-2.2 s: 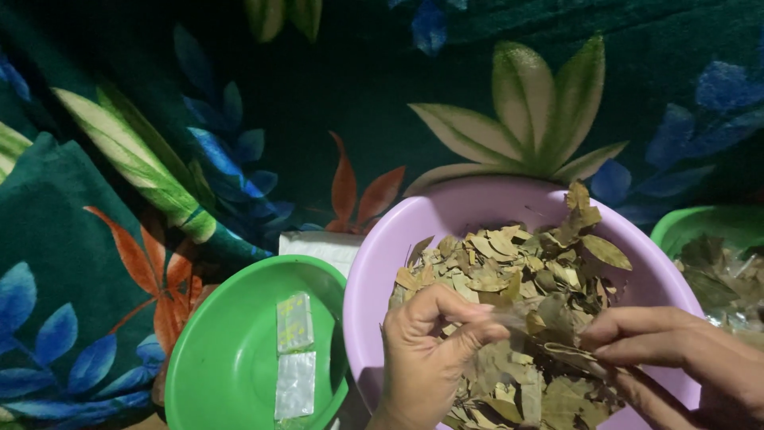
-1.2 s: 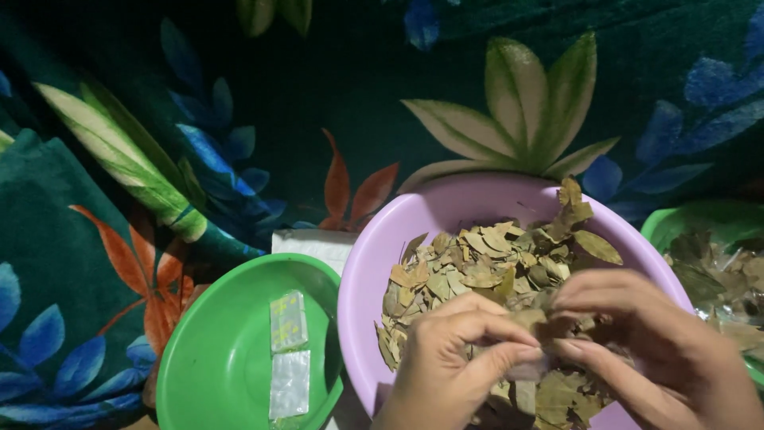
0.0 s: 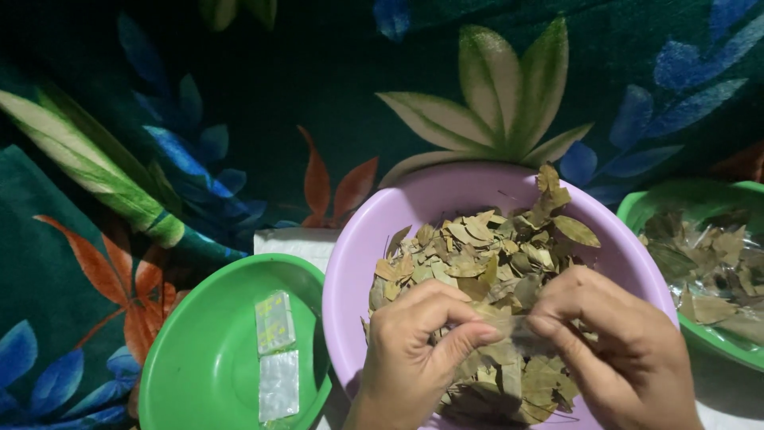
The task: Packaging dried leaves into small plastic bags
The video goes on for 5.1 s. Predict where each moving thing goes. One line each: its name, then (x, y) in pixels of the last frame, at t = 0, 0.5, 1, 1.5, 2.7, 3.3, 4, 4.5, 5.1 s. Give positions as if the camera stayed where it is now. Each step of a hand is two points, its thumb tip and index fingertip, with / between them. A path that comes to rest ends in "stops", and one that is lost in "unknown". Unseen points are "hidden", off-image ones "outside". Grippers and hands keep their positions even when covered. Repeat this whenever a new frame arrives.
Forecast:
small clear plastic bag: (507, 334) (515, 364) (522, 337) (516, 363) (519, 336) (502, 337) (489, 328) (465, 354) (451, 322)
small bunch of dried leaves: (516, 320) (521, 330) (513, 324) hidden (535, 319) (505, 328) (491, 331) (463, 354) hidden
left hand: (496, 330)/(488, 325) (503, 367)/(511, 356) (505, 324)/(508, 327) (527, 364)/(531, 362) (503, 335)/(494, 333) (512, 339)/(504, 316) (497, 333)/(486, 276) (454, 367)/(492, 347) (455, 310)/(466, 337)
right hand: (534, 318)/(539, 334) (552, 311)/(550, 353) (523, 335)/(530, 349) (507, 365)/(555, 381) (567, 336)/(568, 305) (518, 334)/(514, 324) (514, 347)/(500, 327) (500, 356)/(488, 336) (516, 321)/(513, 311)

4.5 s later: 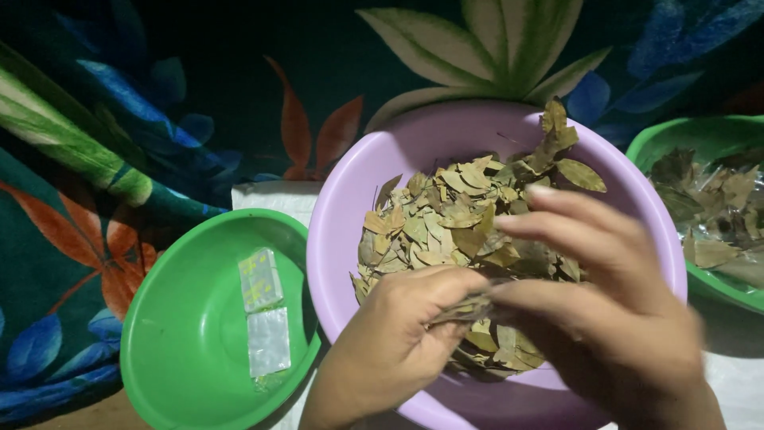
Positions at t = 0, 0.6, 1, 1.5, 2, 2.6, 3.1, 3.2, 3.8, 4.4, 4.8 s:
small clear plastic bag: (466, 311) (450, 277) (423, 258) (460, 271) (471, 269) (480, 294) (481, 310) (484, 312) (490, 323) (488, 349) (498, 365)
small bunch of dried leaves: (463, 311) hidden hidden hidden hidden (483, 290) (488, 303) (488, 306) (494, 323) (494, 352) (489, 374)
dark olive dried leaf: hidden hidden (523, 228) (506, 262) (523, 249) (562, 245) (534, 266) (519, 285) (519, 271) (521, 297) (521, 327)
left hand: (452, 325)/(495, 303) (456, 265)/(467, 294) (464, 264)/(458, 230) (479, 275)/(503, 239) (504, 286)/(503, 241) (503, 300)/(527, 284) (502, 323)/(528, 349) (511, 321)/(528, 361) (513, 335)/(526, 383) (513, 302)/(520, 373) (514, 315)/(486, 352)
right hand: (508, 314)/(494, 293) (516, 273)/(512, 262) (525, 228)/(521, 217) (525, 294)/(511, 277) (524, 276)/(539, 195) (613, 247)/(619, 226) (566, 272)/(559, 258) (552, 289)/(543, 268) (552, 285)/(546, 264) (554, 301)/(533, 291) (529, 325)/(512, 325)

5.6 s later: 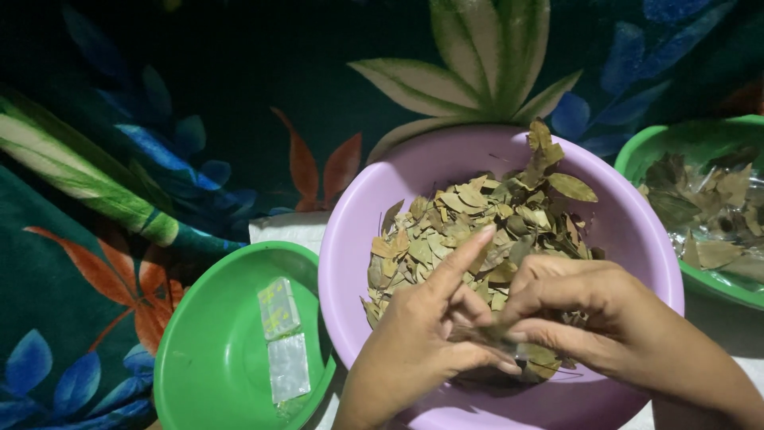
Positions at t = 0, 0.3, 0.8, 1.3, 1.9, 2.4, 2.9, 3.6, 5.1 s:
small clear plastic bag: (492, 342) (467, 307) (464, 305) (456, 305) (467, 318) (469, 319) (483, 326) (481, 360) (383, 285)
dark olive dried leaf: (499, 325) (504, 287) (501, 286) (505, 285) (485, 294) (479, 304) hidden hidden hidden
left hand: (512, 365)/(490, 227) (493, 318)/(467, 220) (484, 312)/(469, 220) (475, 313)/(470, 235) (507, 338)/(479, 239) (517, 348)/(467, 220) (495, 316)/(524, 272) (491, 306)/(493, 354) (412, 282)/(414, 284)
right hand: (513, 333)/(494, 336) (515, 296)/(528, 305) (521, 283)/(514, 267) (538, 289)/(523, 271) (512, 290)/(521, 296) (507, 304)/(494, 302) (507, 301)/(478, 301) (499, 347)/(451, 309) (478, 224)/(478, 222)

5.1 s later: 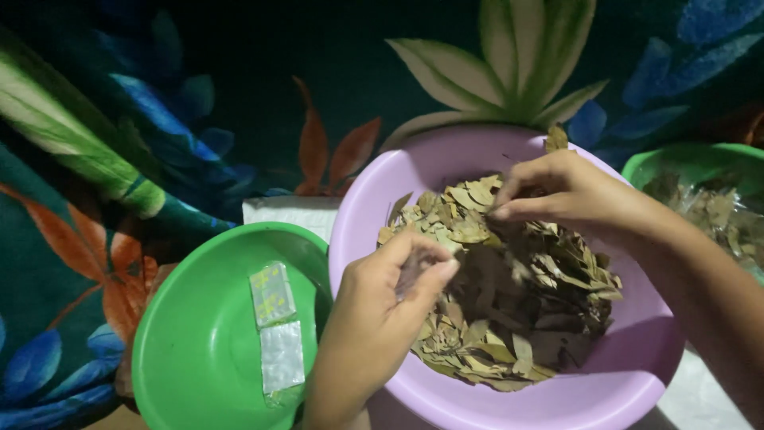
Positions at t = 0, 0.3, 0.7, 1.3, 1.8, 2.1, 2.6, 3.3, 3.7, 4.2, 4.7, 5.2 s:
small clear plastic bag: (418, 269) (474, 279) (492, 291) (498, 291) (484, 289) (495, 296) (509, 311) (510, 335) (514, 331) (501, 312) (492, 289) (495, 294)
small green dried leaf: (495, 225) (500, 236) (550, 251) (538, 266) (518, 272) (530, 278) (574, 284) (532, 333) hidden hidden hidden hidden
left hand: (451, 267)/(450, 270) (521, 289)/(504, 250) (525, 282)/(536, 274) (552, 306)/(540, 272) (516, 272)/(519, 282) (522, 291)/(531, 309) (551, 356)/(559, 283) (535, 363)/(567, 275) (554, 369)/(566, 262) (522, 318)/(528, 304) (500, 298)/(528, 280) (507, 319)/(531, 271)
right hand: (498, 218)/(497, 217) (513, 254)/(509, 244) (571, 217)/(580, 205) (557, 262)/(561, 256) (539, 297)/(529, 276) (549, 303)/(538, 278) (605, 291)/(602, 276) (544, 336)/(540, 337) (548, 331)/(524, 329) (532, 290)/(498, 236) (505, 272)/(501, 199) (517, 278)/(475, 194)

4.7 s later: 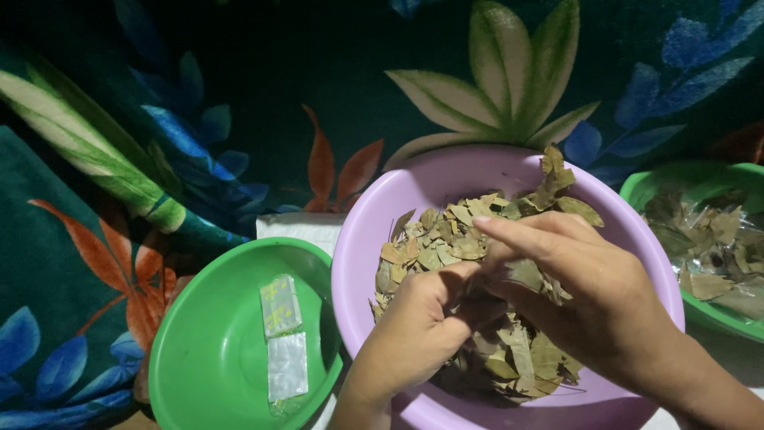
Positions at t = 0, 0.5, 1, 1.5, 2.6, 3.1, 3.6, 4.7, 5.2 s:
small clear plastic bag: (480, 305) (486, 310) (482, 311) (474, 306) (425, 293) (400, 286) (426, 283) (426, 280) (436, 278)
broad olive dried leaf: hidden hidden hidden hidden hidden hidden (482, 265) (498, 281) (485, 260)
left hand: (488, 313)/(514, 296) (496, 334)/(521, 288) (511, 329)/(536, 277) (510, 336)/(510, 333) (429, 273)/(456, 279) (403, 273)/(430, 274) (470, 290)/(469, 268) (465, 269)/(463, 272) (471, 276)/(474, 272)
right hand: (490, 288)/(482, 221) (502, 295)/(460, 215) (519, 325)/(449, 241) (491, 323)/(469, 277) (497, 267)/(495, 262) (476, 235)/(478, 239) (492, 277)/(479, 259) (528, 305)/(531, 308) (517, 296)/(493, 259)

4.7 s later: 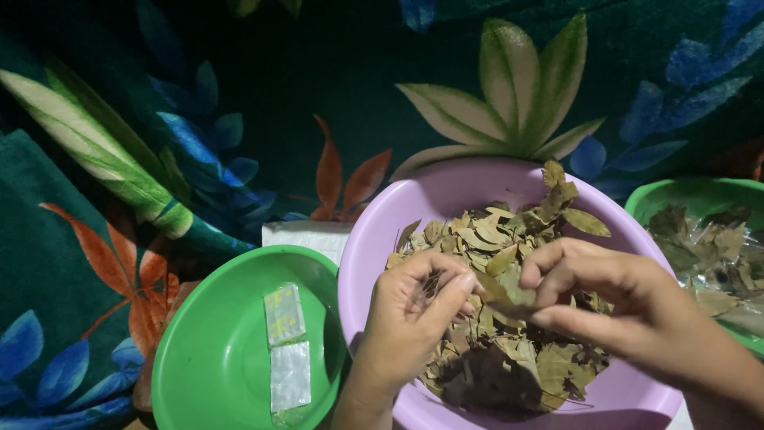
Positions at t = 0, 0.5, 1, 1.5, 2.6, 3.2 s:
small clear plastic bag: (436, 290) (446, 288) (458, 297) (464, 299) (477, 302) (484, 314)
broad olive dried leaf: (507, 293) (495, 271) (499, 297) (501, 298) (520, 289) (491, 290)
left hand: (475, 280)/(473, 284) (481, 287)/(484, 283) (496, 298)/(497, 292) (509, 307)/(507, 295) (515, 321)/(512, 286) (497, 357)/(519, 311)
right hand: (538, 318)/(540, 321) (527, 309)/(502, 271) (508, 313)/(508, 301) (525, 333)/(505, 316) (544, 303)/(522, 272) (505, 288)/(512, 286)

